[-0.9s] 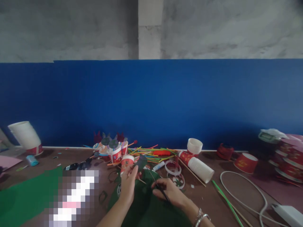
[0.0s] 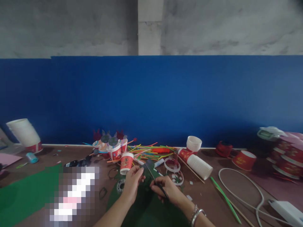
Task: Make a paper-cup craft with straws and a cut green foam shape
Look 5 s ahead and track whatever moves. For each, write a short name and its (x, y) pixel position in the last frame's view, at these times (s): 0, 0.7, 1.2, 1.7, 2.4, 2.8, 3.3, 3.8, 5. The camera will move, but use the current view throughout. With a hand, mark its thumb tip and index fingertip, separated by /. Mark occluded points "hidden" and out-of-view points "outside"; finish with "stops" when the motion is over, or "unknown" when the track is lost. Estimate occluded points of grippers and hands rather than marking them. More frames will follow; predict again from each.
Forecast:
small dark green foam piece: (149, 166) (150, 169) (151, 171) (150, 172) stops
left hand: (145, 168)/(142, 173) (146, 170)/(141, 175) (147, 172)/(141, 176) (147, 172)/(143, 175) (148, 173)/(143, 176) stops

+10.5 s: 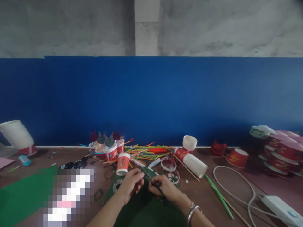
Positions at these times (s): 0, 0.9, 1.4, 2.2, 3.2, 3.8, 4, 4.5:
left hand: (146, 173)/(141, 177) (145, 173)/(140, 177) (145, 174)/(140, 178) (145, 174)/(140, 177) (146, 176)/(140, 178) (146, 175)/(141, 178) (145, 176)/(141, 179) (143, 181)/(140, 182)
right hand: (148, 189)/(151, 191) (148, 190)/(150, 191) (149, 190)/(150, 191) (149, 190)/(151, 191) (149, 191)/(151, 192) (149, 191)/(151, 192) (150, 192)/(152, 193) (151, 196)/(153, 197)

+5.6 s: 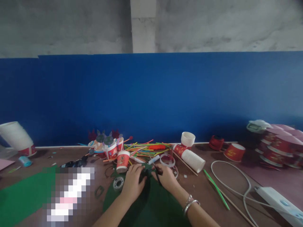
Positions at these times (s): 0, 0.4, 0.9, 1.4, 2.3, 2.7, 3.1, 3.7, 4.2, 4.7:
black-handled scissors: (156, 172) (149, 172) (149, 174) (152, 168) (154, 167) (152, 177) (149, 176) stops
small dark green foam piece: (147, 170) (146, 178) (146, 177) (145, 175) (144, 172) (137, 162) (140, 164) stops
left hand: (144, 176)/(145, 168) (147, 181)/(150, 174) (144, 179)/(149, 170) (140, 174)/(144, 172) (143, 175)/(143, 172) (136, 162)/(140, 161) (140, 164)/(145, 164) (141, 164)/(146, 165) (141, 164)/(146, 166) (142, 165)/(144, 171)
right hand: (153, 174)/(152, 170) (157, 182)/(149, 170) (157, 184)/(149, 170) (158, 180)/(150, 167) (156, 173)/(153, 164) (144, 178)/(146, 178) (142, 182)/(145, 183) stops

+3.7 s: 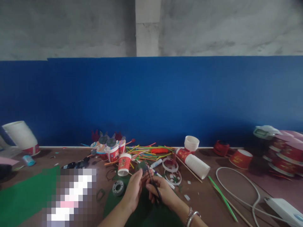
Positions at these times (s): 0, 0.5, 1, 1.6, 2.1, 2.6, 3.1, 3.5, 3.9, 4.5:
black-handled scissors: (151, 180) (152, 181) (152, 181) (152, 180) (152, 181) (152, 181) (156, 179) (157, 176) (159, 172) (151, 182)
small dark green foam piece: (143, 168) (143, 167) (142, 168) (143, 168) (144, 169) (145, 171) (148, 175) (151, 187) (150, 171) (142, 166)
left hand: (144, 168)/(148, 169) (144, 168)/(148, 170) (145, 168)/(146, 176) (145, 169)/(145, 176) (145, 169)/(144, 178) (145, 170)/(143, 180) (147, 174)/(144, 183) (149, 187)/(145, 192) (149, 175)/(147, 178) (141, 168)/(140, 171)
right hand: (145, 186)/(147, 187) (145, 185)/(149, 188) (145, 185)/(148, 188) (145, 185)/(149, 188) (146, 186)/(149, 188) (146, 186)/(150, 189) (148, 184)/(152, 186) (151, 181)/(154, 184) (151, 175)/(156, 178) (145, 188)/(147, 190)

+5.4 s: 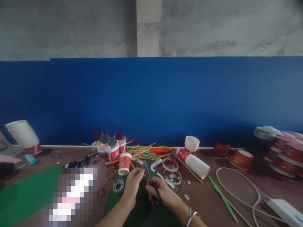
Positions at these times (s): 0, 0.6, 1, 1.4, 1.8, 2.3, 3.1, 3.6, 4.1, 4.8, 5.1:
black-handled scissors: (151, 180) (151, 180) (151, 180) (151, 180) (152, 180) (153, 180) (153, 180) (153, 181) (153, 181) (159, 174) (159, 173)
small dark green foam piece: (144, 166) (145, 167) (146, 167) (146, 167) (147, 168) (148, 170) (148, 171) (148, 172) (147, 172) (148, 175) (147, 175)
left hand: (145, 170)/(144, 173) (145, 170)/(145, 174) (145, 171)/(145, 175) (146, 171)/(144, 176) (146, 172)/(144, 176) (146, 173)/(143, 176) (148, 174)/(144, 176) (147, 174)/(142, 176) (146, 176)/(141, 177) (149, 185)/(146, 184) (152, 220)/(153, 217)
right hand: (144, 187)/(148, 189) (144, 187)/(148, 189) (144, 187)/(148, 189) (145, 186)/(148, 188) (146, 187)/(148, 187) (148, 187)/(150, 189) (147, 186)/(150, 189) (148, 187)/(152, 191) (149, 190)/(152, 192) (152, 181)/(154, 172) (155, 184)/(154, 174)

